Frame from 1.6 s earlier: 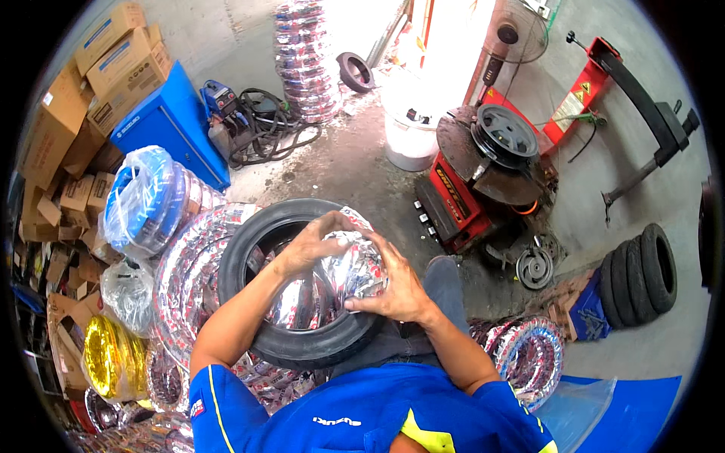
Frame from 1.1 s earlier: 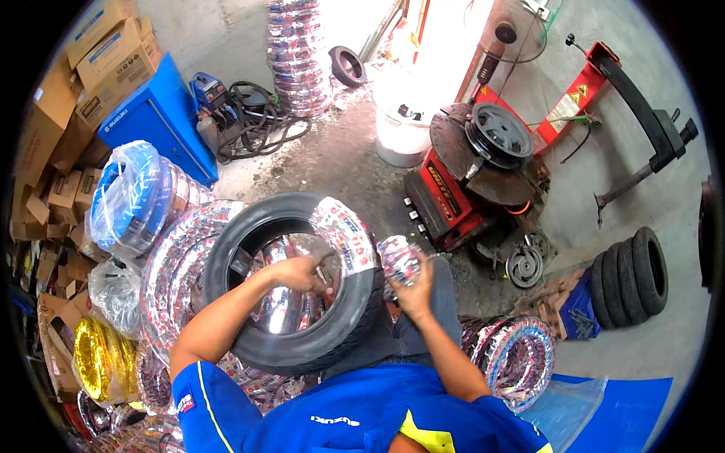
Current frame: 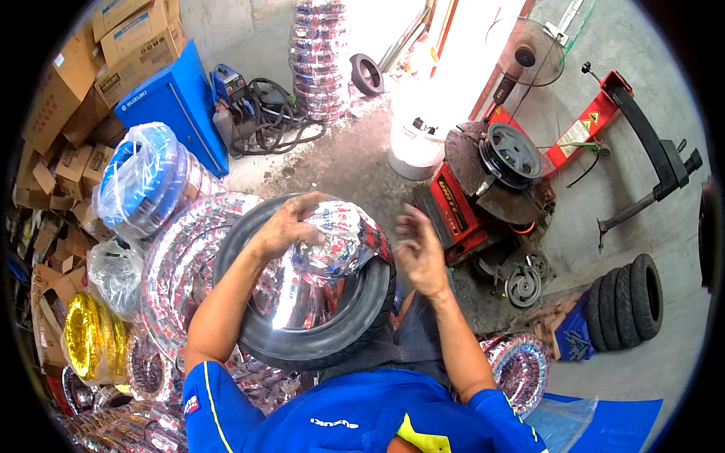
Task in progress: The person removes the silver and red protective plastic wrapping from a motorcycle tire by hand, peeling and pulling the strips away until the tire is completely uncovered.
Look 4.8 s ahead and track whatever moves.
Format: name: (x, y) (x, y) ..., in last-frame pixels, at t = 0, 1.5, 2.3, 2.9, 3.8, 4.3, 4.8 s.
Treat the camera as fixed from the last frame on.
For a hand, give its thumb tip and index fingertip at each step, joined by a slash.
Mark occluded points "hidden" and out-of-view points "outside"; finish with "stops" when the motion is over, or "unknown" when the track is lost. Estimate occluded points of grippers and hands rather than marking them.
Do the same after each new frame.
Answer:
silver and red plastic wrapping: (336, 238) (332, 244) (377, 178) (344, 241) (310, 218) (343, 210) (337, 245)
left hand: (320, 241)/(336, 204) (311, 257)/(320, 233) (300, 203)/(306, 196) (329, 296)/(327, 239) (297, 210)/(301, 186) (292, 188)/(310, 190) (331, 276)/(327, 235)
right hand: (389, 251)/(407, 212) (362, 290)/(364, 277) (364, 202)/(395, 160) (340, 309)/(346, 292) (322, 268)/(325, 174) (339, 214)/(357, 170) (358, 259)/(365, 255)

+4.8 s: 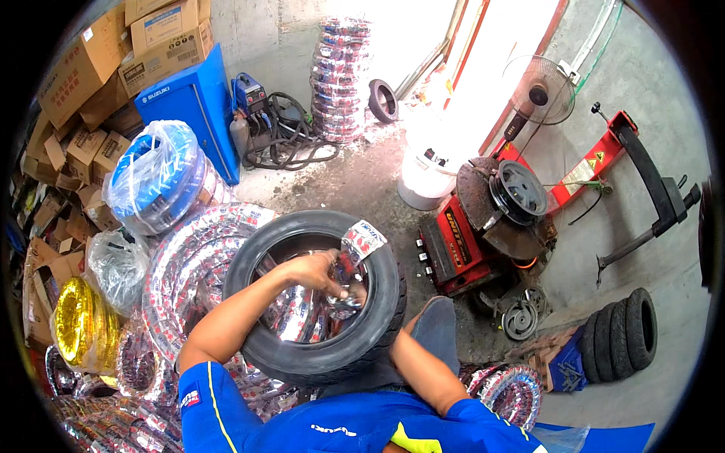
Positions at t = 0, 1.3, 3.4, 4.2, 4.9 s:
silver and red plastic wrapping: (349, 267) (325, 223) (349, 281) (362, 230) (531, 173)
left hand: (344, 297)/(341, 257) (317, 241)/(310, 202) (344, 310)/(342, 257) (343, 213)/(343, 197) (353, 255)/(338, 245)
right hand: (367, 283)/(374, 279) (341, 264)/(350, 195) (359, 298)/(345, 300) (398, 251)/(381, 221) (497, 199)/(566, 180)

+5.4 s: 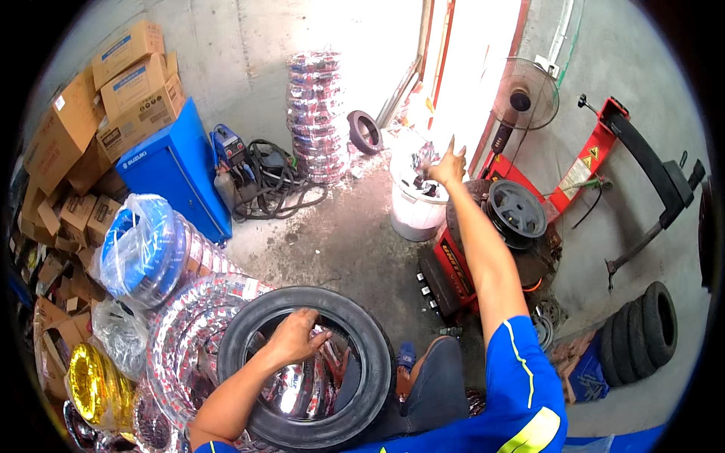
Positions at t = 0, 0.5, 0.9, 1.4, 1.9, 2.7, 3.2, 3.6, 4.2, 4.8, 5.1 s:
black plastic tire spacer: hidden hidden hidden hidden (341, 338) (323, 317) (270, 268) (284, 273) (305, 278) (321, 291) (337, 294)
black plastic tire spacer: (256, 343) (256, 343) (256, 343) (256, 343) (256, 343) (256, 343) (268, 350) (278, 356) (293, 364) (308, 412) hidden
left hand: (331, 333)/(320, 317) (344, 370)/(341, 333) (357, 370)/(353, 330) (360, 363)/(354, 328) (358, 353)/(349, 321) (330, 330)/(322, 309) (291, 278)/(262, 258) (304, 284)/(279, 265) (318, 291)/(294, 261) (332, 303)/(311, 268) (348, 308)/(329, 273)
right hand: (428, 168)/(460, 138) (395, 342)/(376, 342) (435, 394)/(436, 389) (408, 380)/(413, 367) (367, 377)/(385, 348) (364, 381)/(388, 348) (265, 357)/(279, 321) (260, 333)/(266, 318) (296, 386)/(311, 364) (287, 419)/(295, 425) (292, 422)/(297, 420)

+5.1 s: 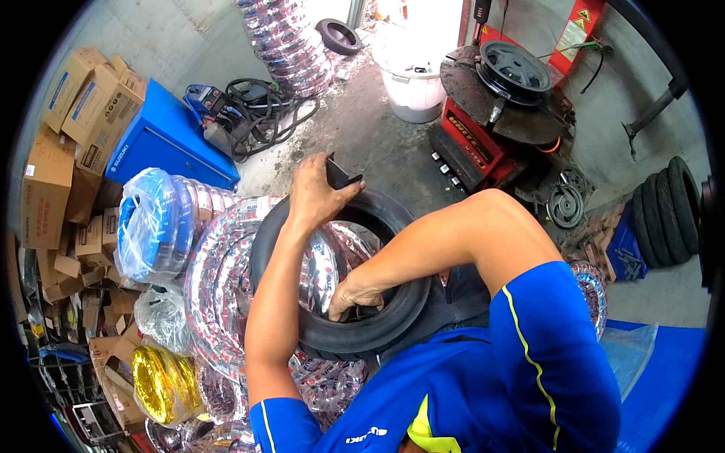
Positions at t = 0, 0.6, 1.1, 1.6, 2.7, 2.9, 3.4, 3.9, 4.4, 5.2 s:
black plastic tire spacer: (342, 174) (352, 182) (351, 180) (329, 180) (351, 188) (351, 185) (350, 184) (377, 97) hidden hidden
black plastic tire spacer: hidden hidden hidden (337, 270) (373, 167) (366, 180) (355, 184) (378, 98) hidden hidden
black plastic tire spacer: hidden hidden hidden (338, 275) (390, 173) (370, 182) (358, 184) (380, 101) hidden hidden
left hand: (357, 185)/(328, 156) (367, 191)/(342, 159) (366, 190)/(340, 160) (348, 186)/(315, 166) (338, 162)/(359, 160) (342, 158)/(361, 159) (351, 170)/(357, 170) (324, 152)/(316, 154) (321, 168)/(297, 163) (323, 189)/(301, 180)
right hand: (335, 330)/(342, 328) (326, 336)/(334, 336) (316, 333)/(326, 334) (341, 284)/(341, 270) (381, 175)/(378, 142) (370, 171)/(364, 150) (358, 177)/(358, 164) (389, 92)/(379, 96) (339, 157)/(357, 146) (564, 68)/(540, 189)

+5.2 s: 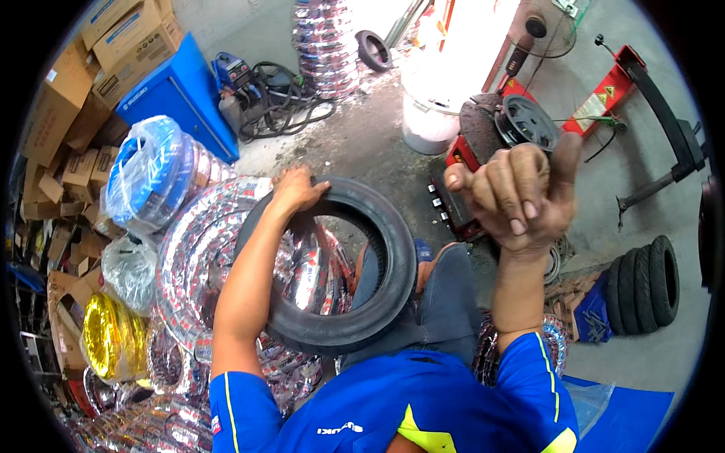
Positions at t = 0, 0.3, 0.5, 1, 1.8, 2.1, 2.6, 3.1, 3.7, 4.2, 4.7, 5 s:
right hand: (579, 132)/(540, 219) (674, 255)/(617, 316) (680, 335)/(617, 365) (669, 374)/(611, 382) (477, 252)/(456, 258) (318, 339)/(329, 313) (322, 340)/(338, 316) stops

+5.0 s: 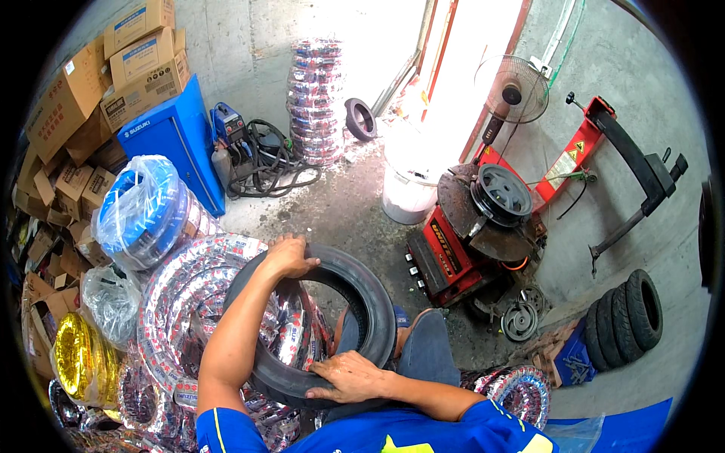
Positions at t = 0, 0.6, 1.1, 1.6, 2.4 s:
black motorcycle tire: (310, 326) (319, 327) (394, 307) (442, 284) (459, 265)
left hand: (318, 263)/(302, 244) (283, 227)/(264, 211) (288, 229)/(313, 232) (325, 228)/(354, 229) (396, 219)/(381, 235)
right hand: (310, 393)/(321, 370) (333, 411)/(306, 360) (513, 350)/(473, 293) (539, 292)/(504, 264) (516, 273)/(492, 264)

